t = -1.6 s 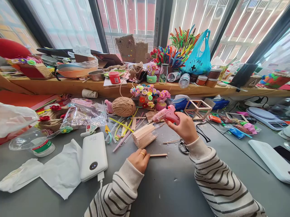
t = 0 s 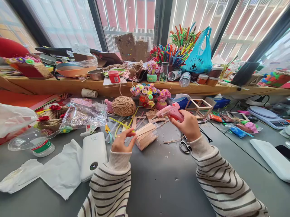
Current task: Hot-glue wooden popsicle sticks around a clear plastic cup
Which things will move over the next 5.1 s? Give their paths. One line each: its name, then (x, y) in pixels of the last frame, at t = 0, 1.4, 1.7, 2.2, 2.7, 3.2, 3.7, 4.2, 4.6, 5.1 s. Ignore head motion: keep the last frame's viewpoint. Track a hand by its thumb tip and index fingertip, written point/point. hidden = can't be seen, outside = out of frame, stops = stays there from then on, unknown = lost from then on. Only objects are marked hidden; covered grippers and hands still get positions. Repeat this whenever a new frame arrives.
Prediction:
pink hot glue gun: (172, 111) (154, 119) (154, 120) (154, 119) (155, 119) (158, 117) stops
right hand: (169, 117)/(175, 115) (155, 127)/(158, 120) (155, 126)/(158, 120) (156, 126)/(158, 120) (157, 126)/(159, 120) (159, 124)/(162, 118) (159, 124)/(161, 120) (160, 125)/(161, 118) stops

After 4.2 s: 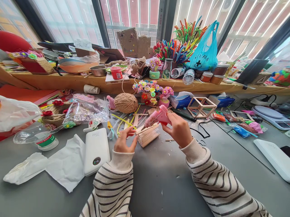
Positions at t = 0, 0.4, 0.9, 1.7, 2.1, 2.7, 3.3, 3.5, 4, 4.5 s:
pink hot glue gun: (160, 115) (160, 115) (161, 115) (163, 114) (164, 113) (166, 113) (169, 111) (171, 110) (173, 110) (169, 111)
right hand: (163, 122)/(164, 116) (164, 122)/(164, 115) (164, 121)/(165, 115) (167, 120)/(167, 116) (168, 120)/(168, 114) (170, 119)/(170, 115) (172, 118)/(173, 113) (173, 117)/(173, 112) (175, 116)/(175, 112) (173, 118)/(173, 113)

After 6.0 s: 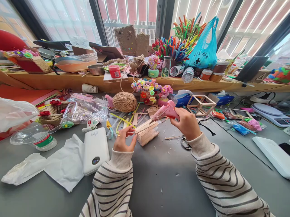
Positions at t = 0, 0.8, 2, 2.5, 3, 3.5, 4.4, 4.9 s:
right hand: (171, 117)/(172, 113) (173, 116)/(174, 113) (173, 117)/(173, 114) (173, 117)/(173, 114) (174, 117)/(174, 114) (175, 117)/(174, 112) stops

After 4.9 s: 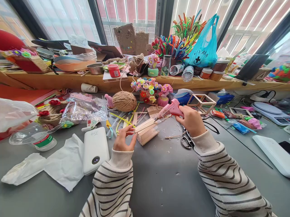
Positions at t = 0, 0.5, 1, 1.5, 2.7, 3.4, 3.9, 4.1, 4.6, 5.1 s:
pink hot glue gun: (173, 108) (173, 108) (173, 108) (173, 108) (173, 108) (173, 108) (173, 108) (173, 108) (173, 108) (181, 105)
left hand: (135, 134)/(132, 126) (136, 134)/(132, 126) (136, 134)/(132, 126) (136, 134)/(132, 126) (138, 133)/(134, 130) stops
right hand: (177, 115)/(176, 111) (177, 115)/(176, 112) (176, 115)/(177, 111) (177, 115)/(177, 113) (177, 115)/(177, 112) (177, 115)/(177, 113) (176, 115)/(177, 113) (176, 115)/(177, 113) (176, 115)/(177, 112) (178, 112)/(183, 110)

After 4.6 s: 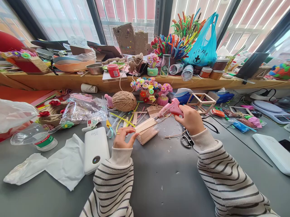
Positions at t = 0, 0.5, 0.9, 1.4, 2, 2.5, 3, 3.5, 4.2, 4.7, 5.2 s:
pink hot glue gun: (173, 107) (180, 105) (184, 110) (184, 113) (187, 115) stops
right hand: (176, 114)/(177, 112) (178, 111)/(182, 109) (182, 115)/(186, 115) (178, 115)/(180, 111) (181, 127)/(182, 129) (163, 122)/(162, 119) (156, 129)/(157, 123) stops

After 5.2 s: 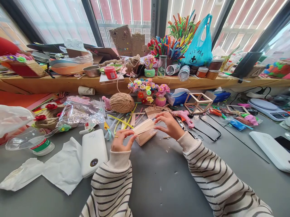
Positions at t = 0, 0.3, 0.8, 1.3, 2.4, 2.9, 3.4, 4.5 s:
left hand: (135, 135)/(133, 133) (135, 135)/(133, 133) (134, 135)/(133, 133) (132, 135)/(131, 133) (133, 136)/(132, 133) (138, 138)/(135, 135) (142, 140)/(140, 138) (140, 145)/(141, 147)
right hand: (154, 128)/(155, 124) (154, 128)/(155, 124) (154, 128)/(155, 124) (153, 129)/(155, 124) (153, 132)/(155, 129) (155, 133)/(157, 130) (157, 133)/(158, 129) (177, 106)/(177, 108)

